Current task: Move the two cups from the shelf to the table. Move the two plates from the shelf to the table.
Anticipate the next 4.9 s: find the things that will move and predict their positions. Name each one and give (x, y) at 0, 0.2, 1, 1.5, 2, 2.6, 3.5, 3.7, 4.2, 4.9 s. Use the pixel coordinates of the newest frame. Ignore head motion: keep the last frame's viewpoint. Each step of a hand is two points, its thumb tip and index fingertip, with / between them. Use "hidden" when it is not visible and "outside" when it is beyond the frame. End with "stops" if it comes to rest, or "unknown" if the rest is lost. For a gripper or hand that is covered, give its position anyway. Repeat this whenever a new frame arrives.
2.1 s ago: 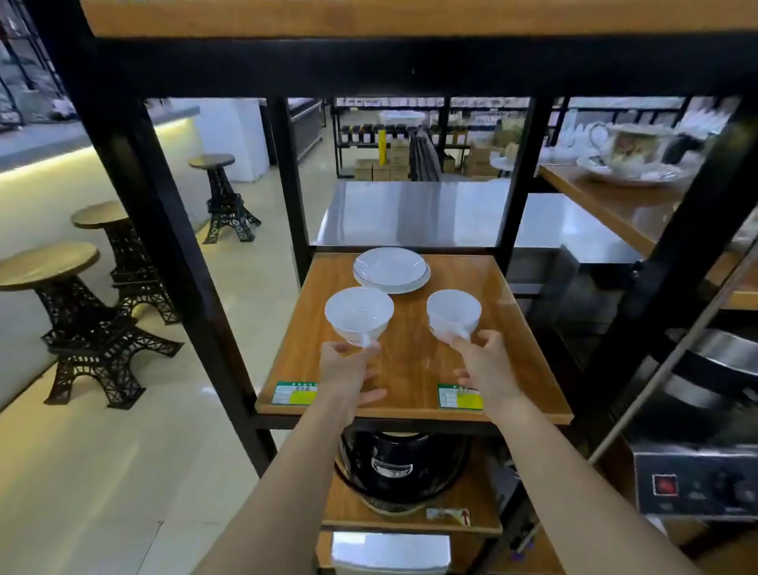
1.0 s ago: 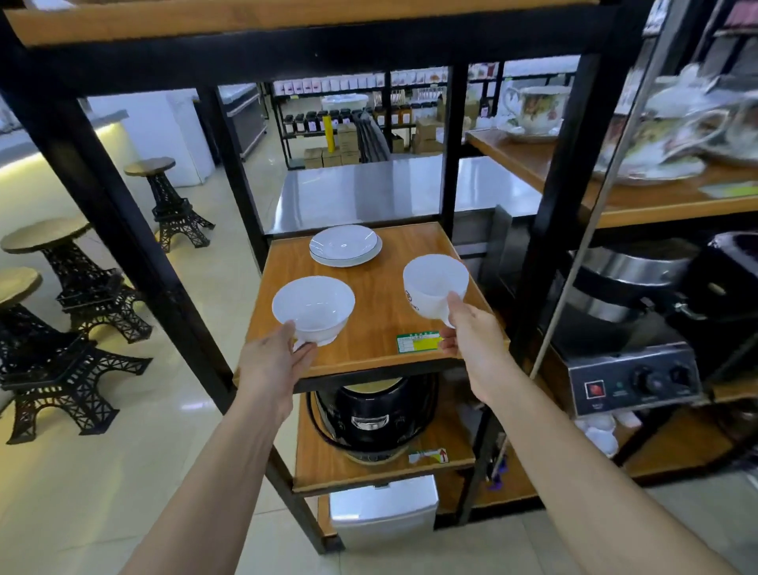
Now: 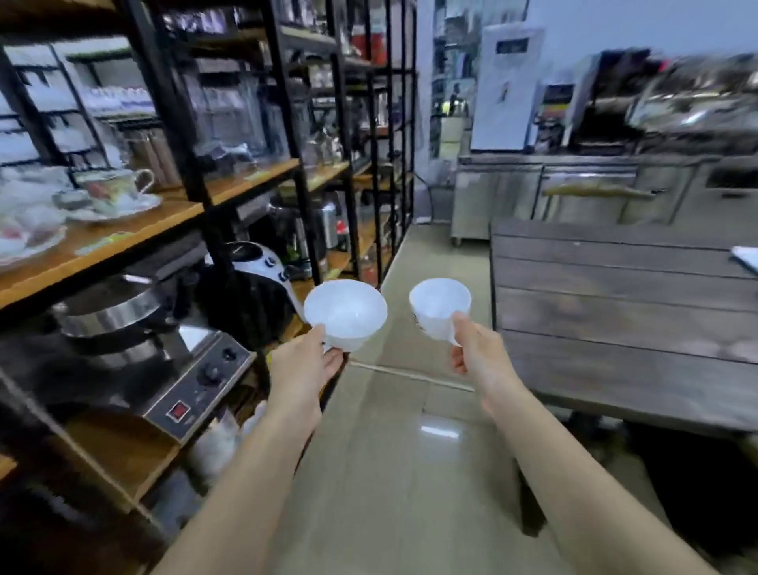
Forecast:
wide white cup: (345, 313) (453, 299) (609, 282) (633, 274) (617, 298) (616, 300) (616, 300) hidden hidden hidden
small white cup: (439, 307) (539, 295) (708, 289) (721, 291) (708, 311) (710, 311) hidden hidden hidden hidden
left hand: (326, 328)/(321, 335) (439, 309)/(428, 317) (601, 291)/(610, 298) (625, 289)/(633, 289) (621, 315)/(622, 318) (618, 310)/(609, 320) (429, 322)/(389, 310) (320, 376)/(266, 362) outside outside
right hand: (456, 314)/(445, 340) (555, 303)/(536, 326) (721, 297)/(707, 308) (733, 301)/(716, 306) (717, 324)/(704, 330) (727, 317)/(728, 330) (487, 302)/(486, 267) (380, 339)/(375, 291) (16, 511)/(11, 419) outside

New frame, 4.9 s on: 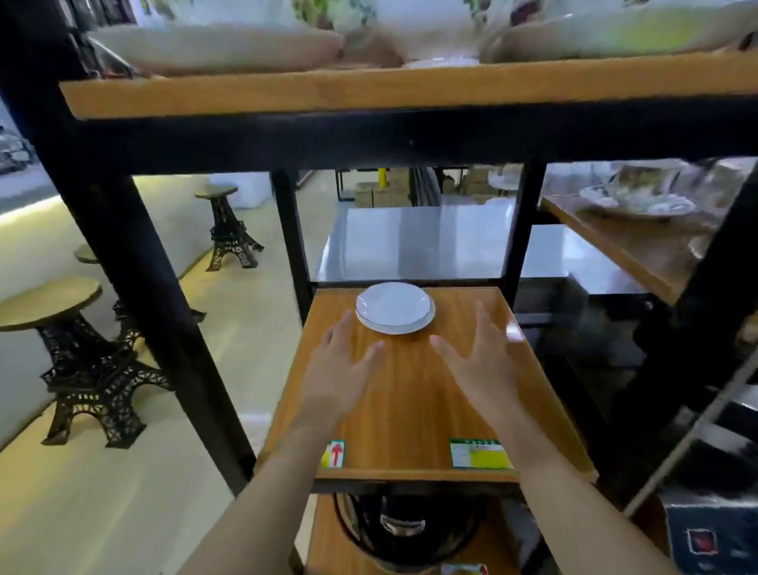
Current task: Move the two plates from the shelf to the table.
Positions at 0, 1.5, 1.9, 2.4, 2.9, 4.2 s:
white saucer with dark rim: (393, 303) (392, 325) (404, 361) (508, 506) hidden hidden
plain white saucer: (396, 328) hidden (406, 415) outside hidden hidden
left hand: (380, 336)/(345, 304) (379, 329)/(358, 316) (386, 364)/(363, 343) (477, 512)/(441, 464) unknown
right hand: (430, 332)/(478, 298) (402, 345)/(430, 310) (414, 368)/(448, 335) (531, 527)/(584, 468) unknown

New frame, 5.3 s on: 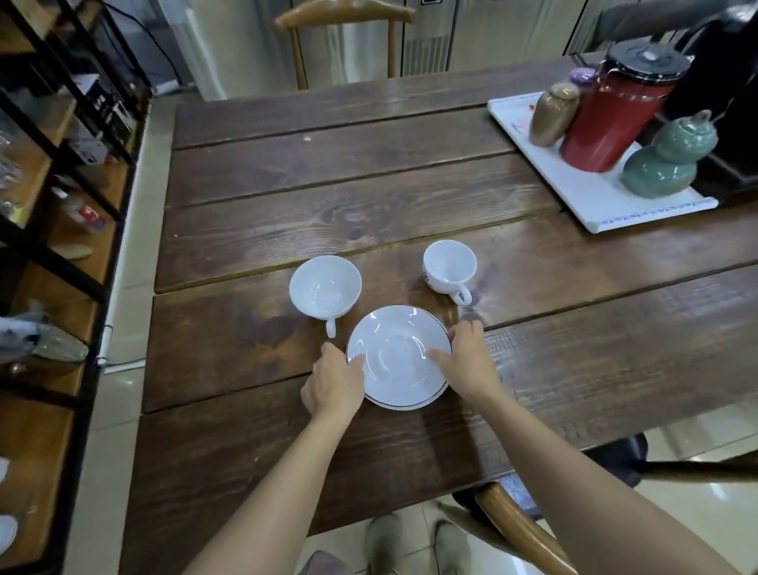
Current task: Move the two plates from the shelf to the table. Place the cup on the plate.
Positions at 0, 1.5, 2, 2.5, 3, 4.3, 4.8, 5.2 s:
wide white cup: (326, 288) (326, 288) (326, 288) (326, 288) (326, 288) (326, 288) (323, 287) (349, 281)
small white cup: (449, 267) (449, 267) (449, 267) (453, 263) (544, 281) (544, 313) stops
white saucer with dark rim: (399, 356) (530, 327) (522, 328) stops
plain white saucer: (399, 408) (404, 362) stops
left hand: (356, 350)/(341, 360) (494, 314)/(496, 335) (448, 292)/(404, 238) (472, 284)/(451, 245) (563, 313)/(524, 265) (303, 286)/(247, 254) (328, 320)/(301, 272) (361, 314)/(335, 261)
right hand: (429, 349)/(447, 339) (569, 294)/(574, 296) (482, 283)/(480, 233) (456, 282)/(453, 245) (545, 305)/(550, 262) (376, 308)/(371, 245) (329, 310)/(315, 272) (349, 311)/(347, 257)

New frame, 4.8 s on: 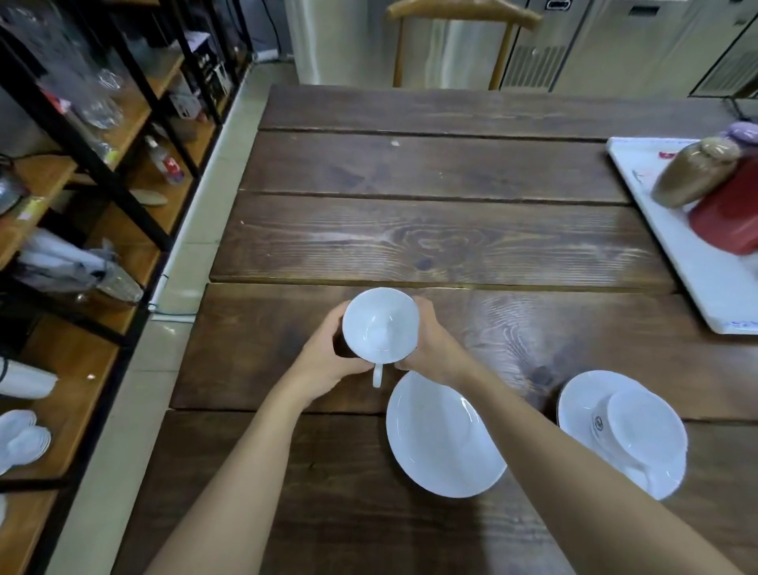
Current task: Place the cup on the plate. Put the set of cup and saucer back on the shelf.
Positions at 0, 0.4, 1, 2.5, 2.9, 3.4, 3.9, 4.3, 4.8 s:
wide white cup: (380, 325) (413, 335) (454, 417) outside hidden hidden hidden hidden hidden
plain white saucer: (443, 434) (443, 434) (443, 434) outside hidden hidden hidden hidden hidden
left hand: (377, 363)/(360, 300) (419, 377)/(404, 308) (465, 471)/(428, 387) outside unknown
right hand: (381, 353)/(378, 311) (406, 371)/(419, 308) (462, 450)/(446, 387) outside unknown

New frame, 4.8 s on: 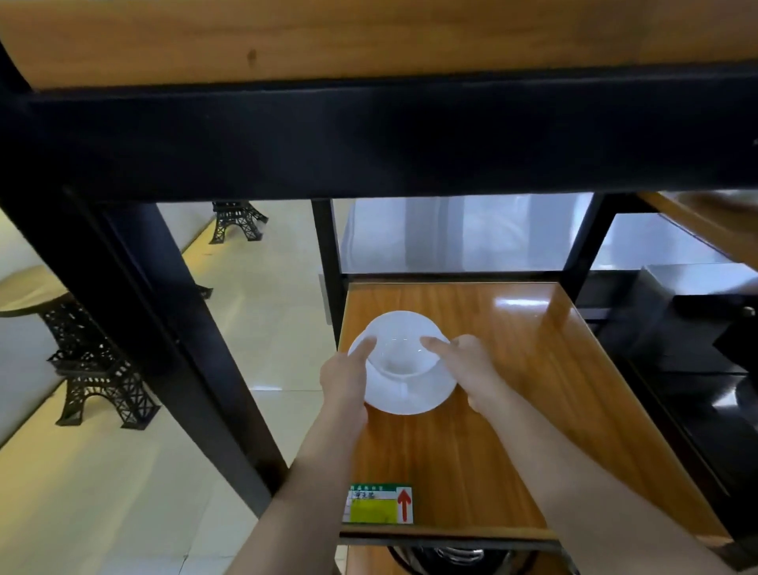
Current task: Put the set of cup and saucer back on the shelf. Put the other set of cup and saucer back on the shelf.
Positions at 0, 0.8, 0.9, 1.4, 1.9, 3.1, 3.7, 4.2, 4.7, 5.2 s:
left hand: (373, 334)/(357, 350) (383, 360)/(335, 340) (401, 384)/(356, 351) outside/(556, 537) unknown
right hand: (421, 336)/(434, 345) (446, 357)/(480, 313) (455, 378)/(490, 324) outside/(746, 543) unknown

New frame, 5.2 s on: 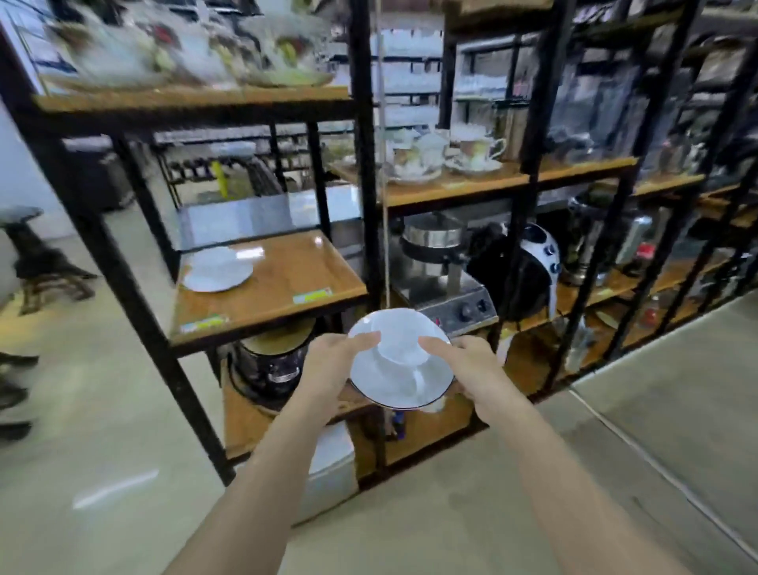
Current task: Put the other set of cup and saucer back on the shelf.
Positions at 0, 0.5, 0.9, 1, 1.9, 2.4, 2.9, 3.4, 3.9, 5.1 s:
small white cup: (404, 343) (315, 277) (300, 247) (298, 247) (301, 260) (302, 259) (314, 255) stops
white saucer with dark rim: (399, 381) (312, 294) (302, 253) stops
left hand: (380, 331)/(369, 339) (295, 263)/(290, 275) (284, 225)/(280, 241) (282, 222)/(275, 237) (283, 237)/(277, 252) (279, 252)/(283, 241) (208, 223)/(206, 226) (190, 252)/(200, 261) (181, 261)/(182, 276) (200, 279)/(195, 277)
right hand: (419, 336)/(430, 353) (324, 262)/(329, 271) (308, 228)/(317, 237) (306, 227)/(317, 236) (306, 233)/(320, 247) (323, 243)/(315, 236) (272, 226)/(267, 220) (250, 267)/(236, 255) (253, 256)/(256, 252) (251, 268)/(257, 270)

